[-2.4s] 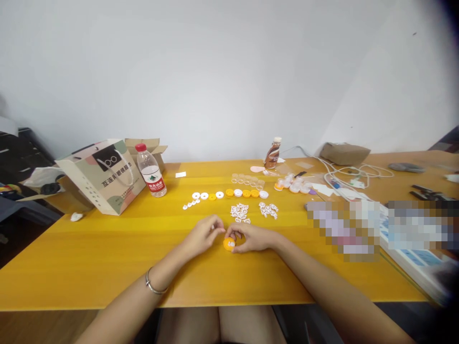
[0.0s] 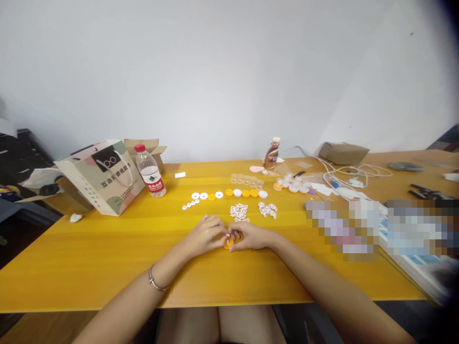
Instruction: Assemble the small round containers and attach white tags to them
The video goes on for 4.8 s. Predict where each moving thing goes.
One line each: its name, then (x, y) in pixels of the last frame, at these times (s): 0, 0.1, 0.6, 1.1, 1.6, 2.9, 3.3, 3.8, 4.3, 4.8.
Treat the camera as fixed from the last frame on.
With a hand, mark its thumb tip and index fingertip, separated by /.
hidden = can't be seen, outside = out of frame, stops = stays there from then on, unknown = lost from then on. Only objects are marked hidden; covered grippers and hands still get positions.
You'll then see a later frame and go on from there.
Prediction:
orange round disc: (229, 243) (227, 243) (228, 243) (228, 243) (229, 243) (227, 242) (228, 240) (230, 229) (181, 189) (196, 195)
left hand: (227, 237)/(227, 236) (218, 230)/(218, 230) (202, 227)/(201, 231) (210, 230)/(209, 231) (226, 242)/(226, 240) (210, 215)/(210, 218) (210, 214)/(210, 216) (223, 232)/(227, 232) (181, 190)/(181, 192) (192, 195)/(193, 198)
right hand: (231, 252)/(230, 240) (232, 252)/(229, 239) (232, 251)/(229, 239) (232, 252)/(229, 239) (232, 251)/(231, 239) (232, 251)/(228, 239) (232, 249)/(227, 237) (230, 236)/(228, 228) (233, 219)/(229, 216) (235, 216)/(232, 215)

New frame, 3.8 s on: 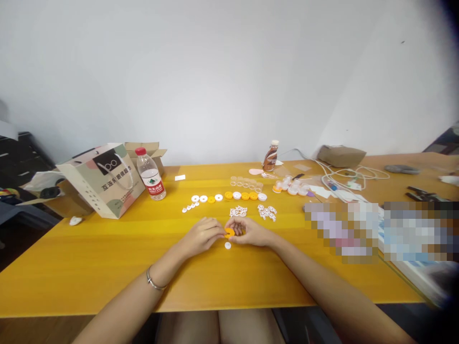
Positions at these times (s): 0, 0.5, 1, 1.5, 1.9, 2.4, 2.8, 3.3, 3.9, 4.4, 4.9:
orange round disc: (229, 232) (181, 192) (196, 197) stops
round container with orange top: (277, 187) (277, 187) (277, 187) (277, 187) (277, 187) hidden hidden hidden hidden hidden (216, 220)
white round lid: (262, 197) (262, 197) (262, 197) (262, 197) (262, 197) (262, 197) (262, 197) (264, 197) (231, 190) (228, 192) (228, 193)
left hand: (222, 235)/(226, 235) (180, 193)/(181, 195) (192, 198)/(193, 201) (228, 242)/(229, 226) (232, 249)/(239, 238) (222, 234)/(227, 237) (176, 204)/(178, 200) (178, 209)/(181, 205) (181, 209)/(185, 205) (182, 210)/(187, 205) (219, 228)/(216, 222)
right hand: (229, 239)/(228, 231) (232, 222)/(229, 219) (234, 219)/(232, 218) (259, 194)/(257, 191) (275, 191)/(276, 180) (281, 192)/(280, 187) (268, 195)/(269, 193) (264, 199)/(265, 195) (232, 193)/(232, 187) (230, 191)/(231, 185) (215, 213)/(218, 203)

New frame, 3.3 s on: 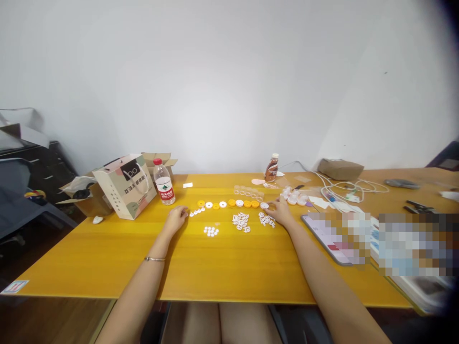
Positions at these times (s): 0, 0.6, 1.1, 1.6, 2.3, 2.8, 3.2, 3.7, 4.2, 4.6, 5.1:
round container with orange top: hidden hidden hidden (220, 222) (218, 229) (218, 232) (218, 231) stops
white round lid: (264, 205) (234, 198) (232, 200) stops
left hand: (186, 213)/(188, 210) (189, 214)/(192, 210) (189, 215)/(194, 210) (223, 230)/(220, 226) (223, 233)/(221, 236) (221, 236)/(220, 237) (221, 236)/(221, 237) (220, 235)/(221, 234) (221, 231)/(221, 230) (222, 232)/(223, 230) (224, 233)/(221, 234)
right hand: (265, 207)/(266, 204) (236, 200)/(236, 195) (234, 198)/(234, 193) (219, 217)/(222, 208) (222, 226)/(223, 218) (222, 228)/(222, 220) (221, 228)/(222, 220) (223, 229)/(223, 221) (245, 200)/(250, 196) (267, 203)/(272, 198) (225, 225)/(226, 219)

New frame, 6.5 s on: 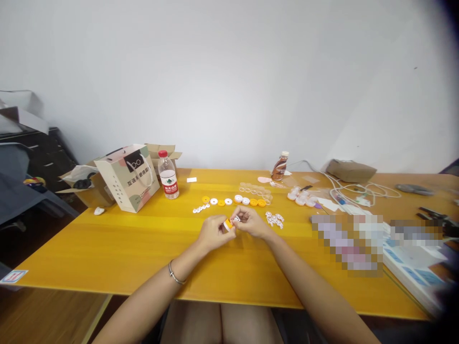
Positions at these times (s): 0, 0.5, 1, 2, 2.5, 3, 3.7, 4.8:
round container with orange top: (228, 225) (238, 243) (235, 249) stops
small white tag: (237, 219) (248, 204) (237, 215) (229, 220) (229, 223) (226, 221) stops
left hand: (233, 227)/(226, 231) (242, 250)/(242, 240) (228, 220)/(231, 220) (227, 219)/(226, 218) (227, 219)/(226, 220) (226, 218)/(226, 219) (229, 224)/(231, 216) (227, 225)/(230, 218)
right hand: (230, 223)/(232, 220) (246, 208)/(250, 203) (238, 218)/(235, 211) (232, 221)/(230, 220) (233, 221)/(231, 221) (230, 224)/(228, 218) (232, 218)/(230, 217) (250, 206)/(249, 207)

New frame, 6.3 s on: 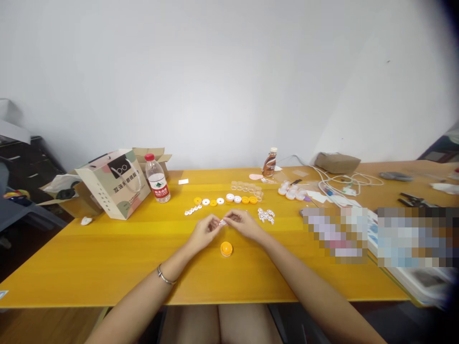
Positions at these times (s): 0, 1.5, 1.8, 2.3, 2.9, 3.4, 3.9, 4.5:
left hand: (223, 225)/(221, 224) (222, 226)/(223, 221) (222, 227)/(225, 216) (218, 222)/(221, 216) (220, 224)/(223, 219) (216, 219)/(217, 215) (222, 225)/(221, 225) (219, 223)/(221, 217)
right hand: (224, 219)/(224, 221) (223, 224)/(222, 221) (223, 223)/(223, 220) (224, 223)/(222, 219) (227, 221)/(226, 224) (238, 213)/(238, 215) (230, 228)/(230, 223) (260, 203)/(263, 209)

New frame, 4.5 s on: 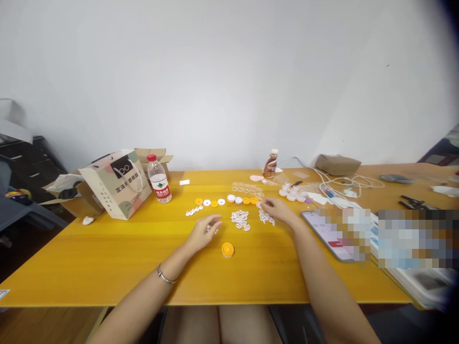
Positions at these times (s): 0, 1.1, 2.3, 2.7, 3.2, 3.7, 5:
white round lid: (239, 200) (239, 200) (230, 244) (230, 244) (231, 245) (229, 243) (226, 243)
left hand: (220, 224)/(223, 218) (230, 258)/(230, 245) (231, 253)/(230, 243) (231, 253)/(230, 242) (229, 246)/(231, 243) (227, 243)/(227, 242) (206, 223)/(206, 226)
right hand: (261, 204)/(264, 210) (250, 218)/(254, 219) (238, 199)/(242, 194) (236, 199)/(240, 191) (232, 256)/(231, 239) (229, 251)/(228, 241) (229, 252)/(227, 240)

